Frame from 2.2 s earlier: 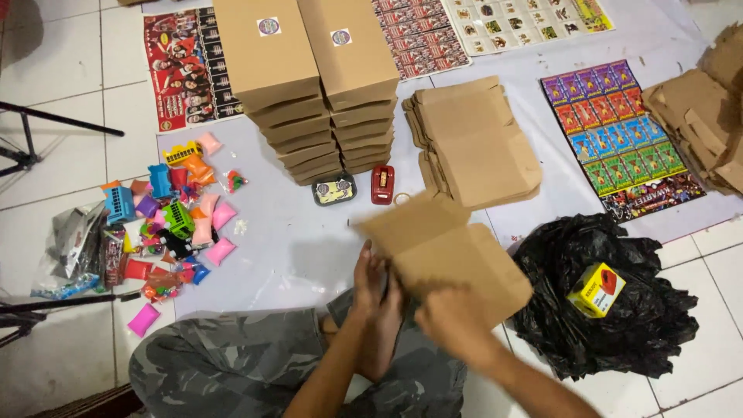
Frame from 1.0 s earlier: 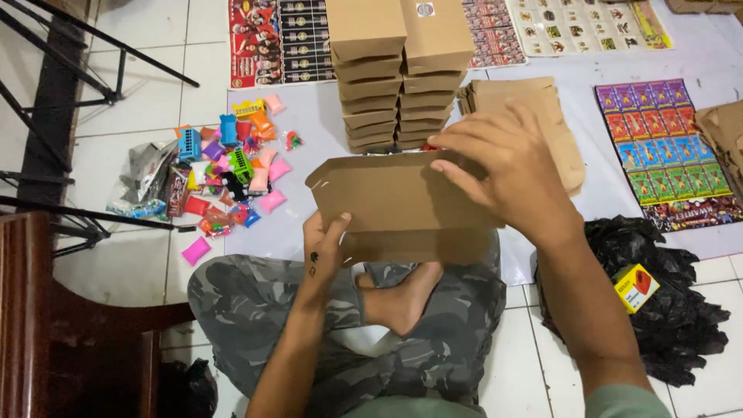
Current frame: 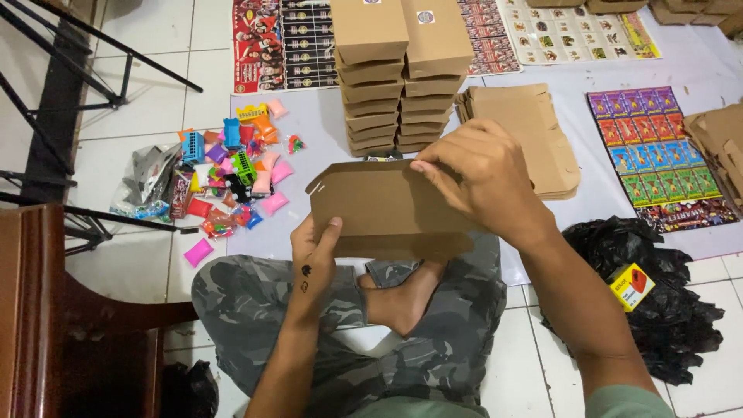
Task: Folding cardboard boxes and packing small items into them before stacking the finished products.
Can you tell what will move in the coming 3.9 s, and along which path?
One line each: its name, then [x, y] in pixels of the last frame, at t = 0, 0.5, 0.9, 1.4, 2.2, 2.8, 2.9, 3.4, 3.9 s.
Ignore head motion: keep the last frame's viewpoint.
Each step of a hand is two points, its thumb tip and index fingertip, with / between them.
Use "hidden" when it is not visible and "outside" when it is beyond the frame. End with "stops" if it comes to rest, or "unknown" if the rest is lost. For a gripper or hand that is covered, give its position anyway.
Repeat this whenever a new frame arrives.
brown cardboard box with round sticker: [392, 209] [372, 190] [381, 166] [396, 170] [387, 207] [370, 218] [369, 218] [370, 214] [455, 221]
left hand: [330, 218]/[345, 208] [301, 206]/[295, 187] [325, 185]/[318, 170] [346, 194]/[342, 192] [427, 193]/[427, 200] [397, 218]/[415, 218] [416, 219]/[421, 211] [417, 205]/[429, 195] [526, 241]/[523, 242]
right hand: [420, 163]/[421, 165] [512, 207]/[532, 130] [456, 212]/[462, 164] [477, 190]/[467, 179] [459, 198]/[463, 198] [436, 197]/[440, 203] [434, 199]/[439, 206] [445, 200]/[445, 209] [536, 236]/[531, 235]

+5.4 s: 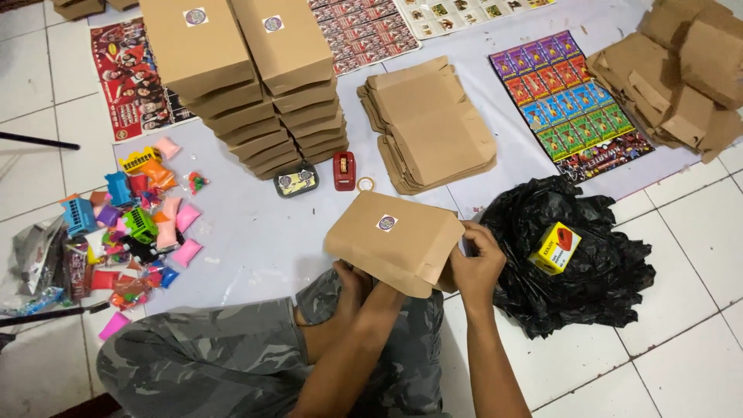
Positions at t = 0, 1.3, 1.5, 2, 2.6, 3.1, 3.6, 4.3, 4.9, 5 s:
brown cardboard box with round sticker: [397, 242] [339, 233] [351, 228] [378, 261] [376, 302] [340, 279] [366, 301] [367, 287] [342, 270] [338, 256]
left hand: [433, 225]/[435, 215] [279, 269]/[237, 227] [261, 288]/[239, 237] [300, 293]/[294, 274] [291, 303]/[284, 302] [297, 333]/[294, 331] [292, 328]/[289, 327] [297, 345]/[289, 330] [254, 278]/[251, 272] [247, 268]/[247, 262]
right hand: [452, 234]/[455, 236] [405, 220]/[404, 211] [402, 218]/[405, 210] [401, 226]/[398, 224] [349, 287]/[361, 259] [348, 280]/[353, 268] [342, 288]/[338, 287] [384, 290]/[380, 286] [368, 253]/[366, 246] [362, 246]/[359, 239]

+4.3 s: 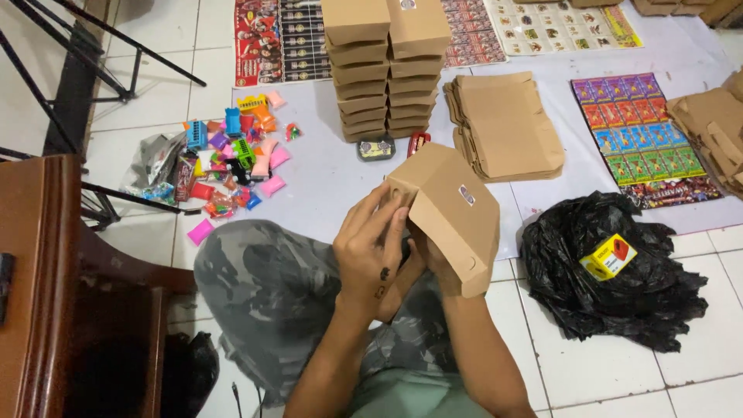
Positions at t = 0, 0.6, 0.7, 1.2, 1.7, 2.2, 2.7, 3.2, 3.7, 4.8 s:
brown cardboard box with round sticker: [443, 212] [418, 203] [417, 191] [425, 164] [395, 149] [390, 156] [377, 150] [354, 127] [381, 126] [374, 117]
left hand: [406, 208]/[401, 195] [371, 164]/[369, 158] [364, 157]/[366, 152] [359, 116]/[359, 114] [353, 120]/[348, 106] [345, 139]/[342, 118] [344, 143]/[337, 130] [354, 151]/[343, 142] [366, 165]/[330, 133] [342, 147]/[336, 171]
right hand: [442, 240]/[438, 237] [432, 210]/[429, 205] [427, 202]/[424, 198] [421, 187]/[420, 182] [422, 197]/[421, 190] [391, 166]/[392, 158] [372, 143]/[375, 134] [360, 122]/[368, 121] [332, 129]/[349, 130] [354, 154]/[374, 136]

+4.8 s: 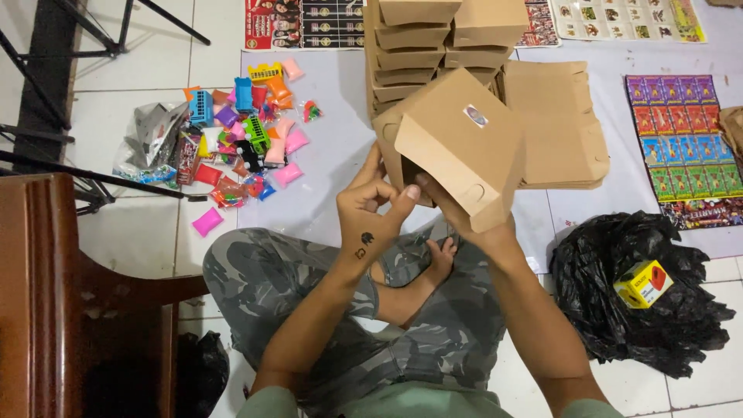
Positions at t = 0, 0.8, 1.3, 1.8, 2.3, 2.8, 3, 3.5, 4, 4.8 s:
brown cardboard box with round sticker: [450, 145] [453, 162] [460, 162] [451, 153] [470, 161] [459, 171] [436, 167] [441, 194] [389, 199] [369, 168]
left hand: [416, 187]/[402, 211] [412, 186]/[407, 201] [411, 183]/[406, 200] [430, 185]/[421, 198] [426, 201]/[420, 189] [397, 190]/[381, 144] [377, 194]/[356, 155] [367, 210]/[375, 201] [323, 201]/[334, 195] [465, 273]/[449, 248]
right hand: [419, 184]/[435, 155] [423, 175]/[428, 202] [423, 176]/[416, 191] [432, 191]/[425, 169] [445, 199]/[433, 189] [408, 192]/[399, 171] [393, 197]/[393, 195] [382, 251]/[394, 253] [397, 268]/[416, 260] [452, 203]/[440, 175]

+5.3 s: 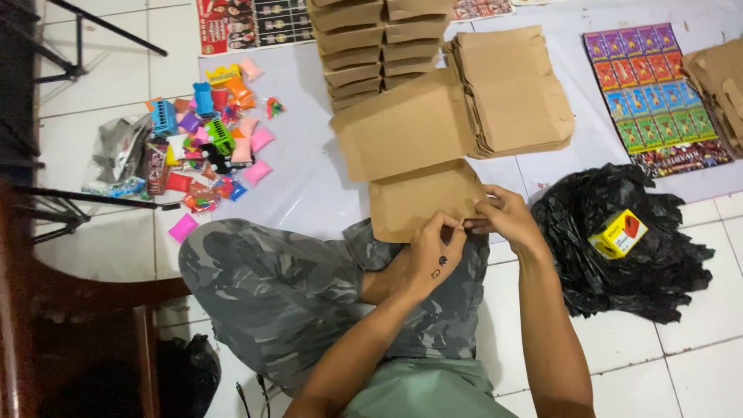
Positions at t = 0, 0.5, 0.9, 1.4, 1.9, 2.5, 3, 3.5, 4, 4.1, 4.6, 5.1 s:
brown cardboard box with round sticker: [412, 160] [431, 177] [423, 170] [425, 168] [404, 164] [413, 151] [440, 172] [452, 179] [454, 180] [452, 179] [452, 178] [455, 170]
left hand: [459, 227]/[455, 231] [461, 215]/[461, 218] [474, 187]/[479, 191] [470, 183]/[466, 185] [459, 181]/[457, 181] [462, 178]/[461, 177] [500, 199]/[497, 190] [511, 222]/[509, 211] [504, 223]/[509, 215] [504, 224]/[508, 215] [518, 209]/[513, 204] [521, 176]/[517, 171]
right hand: [474, 202]/[474, 192] [490, 206]/[490, 208] [483, 175]/[485, 181] [477, 171]/[479, 177] [466, 164]/[467, 173] [471, 160]/[473, 170] [512, 193]/[509, 200] [525, 219]/[519, 223] [512, 221]/[508, 226] [515, 223]/[507, 224] [529, 206]/[526, 200] [535, 178]/[534, 169]

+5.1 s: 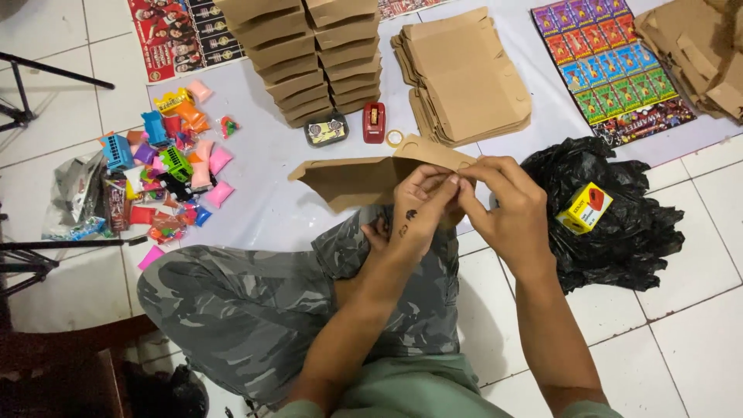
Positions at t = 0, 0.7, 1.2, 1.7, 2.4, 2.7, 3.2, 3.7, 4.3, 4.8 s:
brown cardboard box with round sticker: [389, 180] [379, 219] [380, 215] [387, 209] [349, 211] [335, 197] [314, 206] [295, 202] [288, 224] [302, 210]
left hand: [457, 176]/[455, 172] [458, 223]/[452, 224] [452, 226]/[442, 224] [320, 210]/[282, 200] [301, 233]/[301, 217] [239, 223]/[212, 215] [316, 172]/[319, 176] [329, 187]/[324, 182] [343, 194]/[337, 189] [329, 191]/[334, 183]
right hand: [462, 179]/[459, 171] [466, 226]/[460, 223] [461, 234]/[462, 227] [465, 228]/[458, 219] [404, 159]/[405, 134] [383, 150]/[380, 158] [345, 160]/[338, 162] [342, 173]/[347, 178] [339, 180]/[346, 188] [341, 195]/[334, 182]

